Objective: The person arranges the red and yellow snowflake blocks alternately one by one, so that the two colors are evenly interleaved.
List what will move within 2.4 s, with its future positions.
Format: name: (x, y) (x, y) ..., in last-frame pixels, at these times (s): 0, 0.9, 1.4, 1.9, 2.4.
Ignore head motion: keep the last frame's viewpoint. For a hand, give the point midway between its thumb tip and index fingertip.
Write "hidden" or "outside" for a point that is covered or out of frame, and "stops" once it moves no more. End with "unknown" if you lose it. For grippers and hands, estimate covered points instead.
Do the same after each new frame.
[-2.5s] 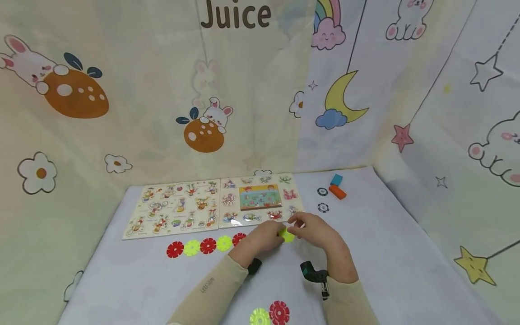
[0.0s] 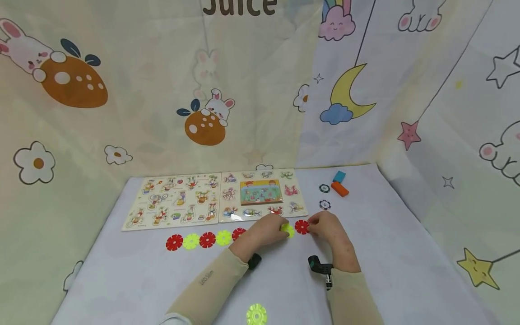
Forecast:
yellow snowflake block: (257, 315) (257, 315) (257, 315) (256, 313) (303, 233)
left hand: (290, 233) (302, 229) stops
right hand: (310, 228) (305, 234) (272, 290) (256, 318) (299, 234)

